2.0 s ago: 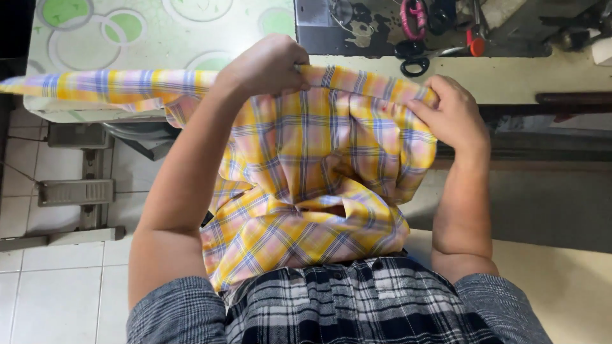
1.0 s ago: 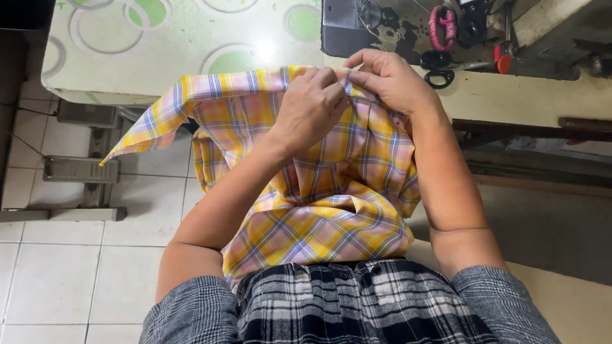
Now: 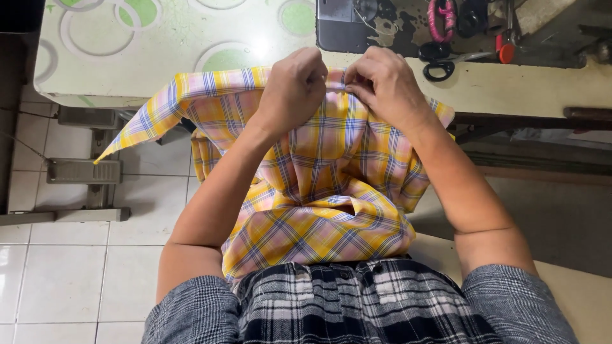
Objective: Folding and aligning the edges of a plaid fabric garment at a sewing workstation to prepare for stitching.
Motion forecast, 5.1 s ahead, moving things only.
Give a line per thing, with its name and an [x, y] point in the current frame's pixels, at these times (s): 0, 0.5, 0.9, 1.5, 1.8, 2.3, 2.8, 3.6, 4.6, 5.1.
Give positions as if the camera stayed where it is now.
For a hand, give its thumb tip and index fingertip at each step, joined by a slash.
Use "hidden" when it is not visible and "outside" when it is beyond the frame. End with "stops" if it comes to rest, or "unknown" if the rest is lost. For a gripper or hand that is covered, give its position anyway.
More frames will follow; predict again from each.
yellow and pink plaid garment: [310, 162] [311, 160] [311, 160] [310, 159] [309, 159] [310, 158] [311, 158] [310, 159] [312, 165] [320, 171]
yellow-headed sewing pin: hidden [341, 92] [341, 92] [341, 92] hidden hidden hidden hidden hidden [345, 135]
left hand: [308, 78]/[311, 81] [332, 76]/[326, 83] [314, 63]/[325, 75] [316, 69]/[331, 76] [341, 81]/[334, 85] [338, 80]/[327, 91] [338, 80]/[331, 90] [340, 90]/[338, 87] [335, 120]/[339, 109] [336, 133]/[337, 126]
right hand: [346, 88]/[351, 79] [348, 89]/[350, 84] [345, 85]/[350, 82] [346, 84]/[353, 87] [347, 83]/[355, 86] [351, 85]/[354, 86] [350, 86]/[354, 88] [351, 91]/[355, 89] [362, 91]/[365, 86] [362, 101]/[359, 92]

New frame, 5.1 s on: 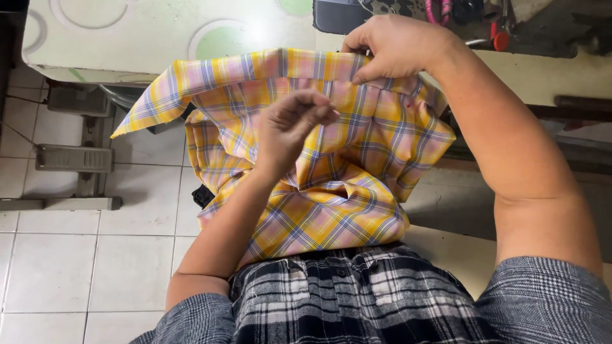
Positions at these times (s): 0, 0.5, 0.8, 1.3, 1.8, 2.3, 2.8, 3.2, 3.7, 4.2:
yellow-headed sewing pin: [336, 113] [349, 95] [349, 95] [352, 95] [354, 97] [353, 97] hidden hidden hidden hidden
left hand: [327, 110]/[328, 104] [347, 105]/[348, 102] [346, 102]/[347, 99] [349, 101]/[349, 98] [349, 103]/[350, 100] [349, 104]/[350, 101] [349, 100]/[350, 100] [349, 100]/[349, 100] [350, 110]/[349, 104] [351, 113]/[341, 110]
right hand: [354, 82]/[351, 73] [355, 86]/[348, 76] [354, 91]/[347, 79] [355, 91]/[345, 81] [357, 94]/[347, 82] [358, 95]/[348, 82] [357, 93]/[349, 76] [356, 96]/[347, 76] [357, 89]/[346, 83] [355, 97]/[342, 90]

